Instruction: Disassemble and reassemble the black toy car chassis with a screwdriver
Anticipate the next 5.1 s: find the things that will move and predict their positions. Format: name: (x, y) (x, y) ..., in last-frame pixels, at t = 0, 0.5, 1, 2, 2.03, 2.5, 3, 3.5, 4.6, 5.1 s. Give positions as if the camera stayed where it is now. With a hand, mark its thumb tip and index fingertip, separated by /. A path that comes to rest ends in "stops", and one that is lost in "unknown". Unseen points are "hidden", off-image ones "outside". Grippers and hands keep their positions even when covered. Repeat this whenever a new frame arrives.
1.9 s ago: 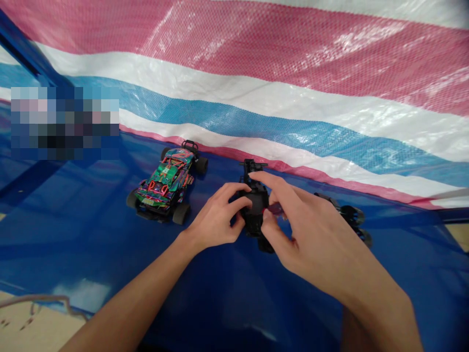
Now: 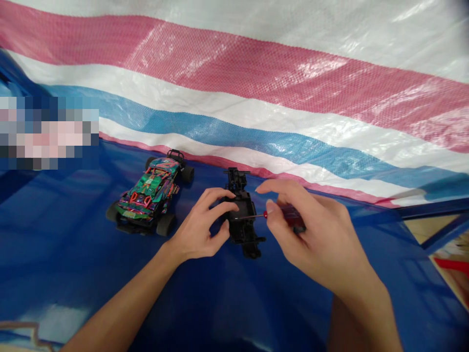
screwdriver with purple-red handle: (270, 214) (274, 207) (276, 208) (289, 205) (289, 206) (287, 209) (266, 211) (265, 214) stops
left hand: (228, 221)/(240, 212) (226, 205)/(228, 206) (218, 213)/(221, 218) (212, 214)/(221, 209) (211, 213)/(221, 208) (254, 265)/(253, 215) (249, 260)/(248, 216) (248, 261)/(245, 217) (248, 266)/(245, 217) (249, 266)/(246, 217)
right hand: (271, 204)/(255, 192) (277, 196)/(263, 182) (278, 198)/(262, 183) (283, 202)/(279, 194) (283, 202)/(280, 197) (279, 206)/(278, 212) (259, 202)/(261, 210) (259, 207)/(254, 208) (258, 208)/(246, 196) (259, 203)/(252, 197)

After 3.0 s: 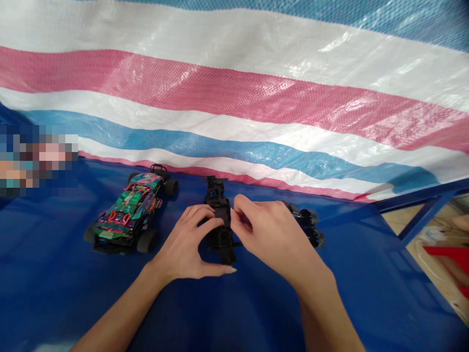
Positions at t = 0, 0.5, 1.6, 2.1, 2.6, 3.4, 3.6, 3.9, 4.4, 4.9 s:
right hand: (235, 210)/(237, 218) (234, 215)/(231, 217) (233, 217)/(221, 206) (234, 212)/(229, 206) (236, 213)/(228, 206) (238, 214)/(226, 203) (233, 209)/(230, 205) stops

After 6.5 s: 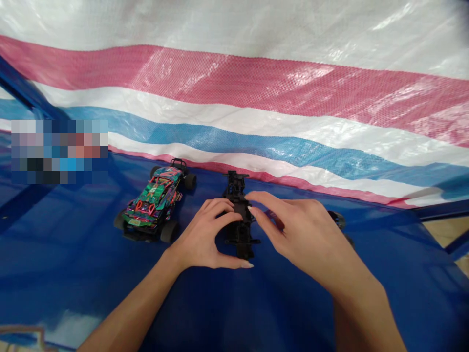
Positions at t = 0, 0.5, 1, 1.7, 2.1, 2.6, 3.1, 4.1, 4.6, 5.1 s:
right hand: (259, 209)/(247, 198) (261, 211)/(244, 192) (254, 207)/(251, 195) (255, 206)/(250, 200) (258, 208)/(252, 200) (262, 209)/(253, 198) (259, 209)/(254, 199) (264, 211)/(251, 196) (258, 209)/(251, 201) (264, 205)/(255, 204)

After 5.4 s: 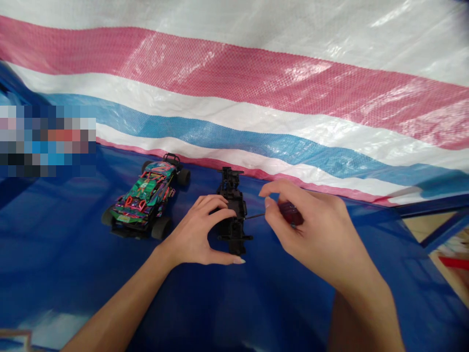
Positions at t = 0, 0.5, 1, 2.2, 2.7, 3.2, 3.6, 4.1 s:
black toy car chassis: (232, 208) (234, 211) (234, 211) (234, 211) (244, 211) (241, 201) stops
screwdriver with purple-red handle: (276, 212) (268, 206) (273, 200) (279, 186) (273, 189) (271, 201) (270, 208) (250, 217)
left hand: (242, 265)/(239, 218) (234, 221)/(234, 209) (210, 200)/(213, 203) (213, 206)/(220, 198) (250, 265)/(240, 215) (222, 208)/(222, 187) (222, 207)/(228, 194) (228, 219)/(239, 206)
right hand: (271, 201)/(259, 197) (271, 191)/(260, 189) (273, 186)/(265, 183) (272, 181)/(273, 175) (262, 182)/(256, 172) (257, 190)/(257, 193) (261, 197)/(263, 201) (245, 203)/(248, 211)

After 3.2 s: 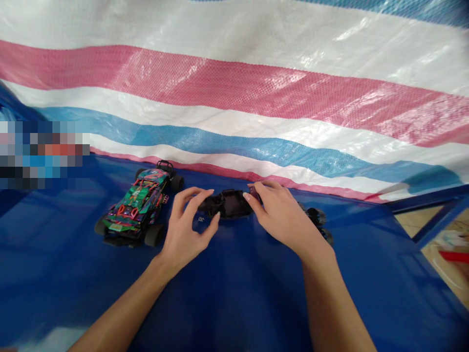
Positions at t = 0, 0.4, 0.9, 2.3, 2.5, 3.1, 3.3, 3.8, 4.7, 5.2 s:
black toy car chassis: (233, 204) (231, 203) (230, 206) (223, 209) stops
screwdriver with purple-red handle: (260, 203) (260, 210) (238, 220) (245, 198) (244, 203) (240, 205) (233, 206) (236, 209) (236, 214) (238, 215)
left hand: (213, 212)/(212, 192) (214, 211)/(220, 198) (219, 223)/(230, 210) (233, 251)/(228, 214) (231, 252)/(227, 214) (234, 253)/(232, 218) (233, 252)/(233, 218) (234, 257)/(232, 222) stops
right hand: (247, 193)/(248, 196) (251, 200)/(254, 203) (232, 207)/(237, 214) (240, 200)/(251, 193) (238, 205)/(250, 200) (235, 205)/(244, 203) (231, 207)/(236, 204) (231, 211)/(242, 204) (234, 213)/(240, 198) (233, 212)/(239, 204)

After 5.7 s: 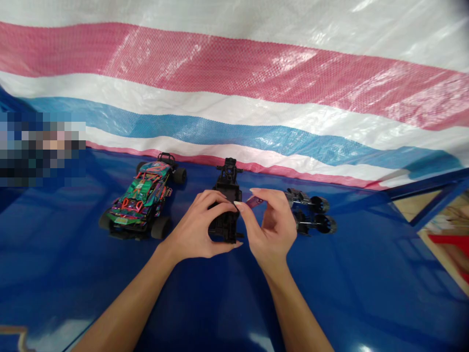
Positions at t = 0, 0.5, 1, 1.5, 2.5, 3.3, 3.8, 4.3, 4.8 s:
right hand: (242, 203)/(248, 190) (244, 205)/(249, 190) (248, 206)/(254, 181) (247, 207)/(250, 181) (251, 210)/(254, 189) (246, 216)/(255, 201) (251, 214)/(258, 193) (244, 214)/(245, 201) (244, 214)/(254, 199)

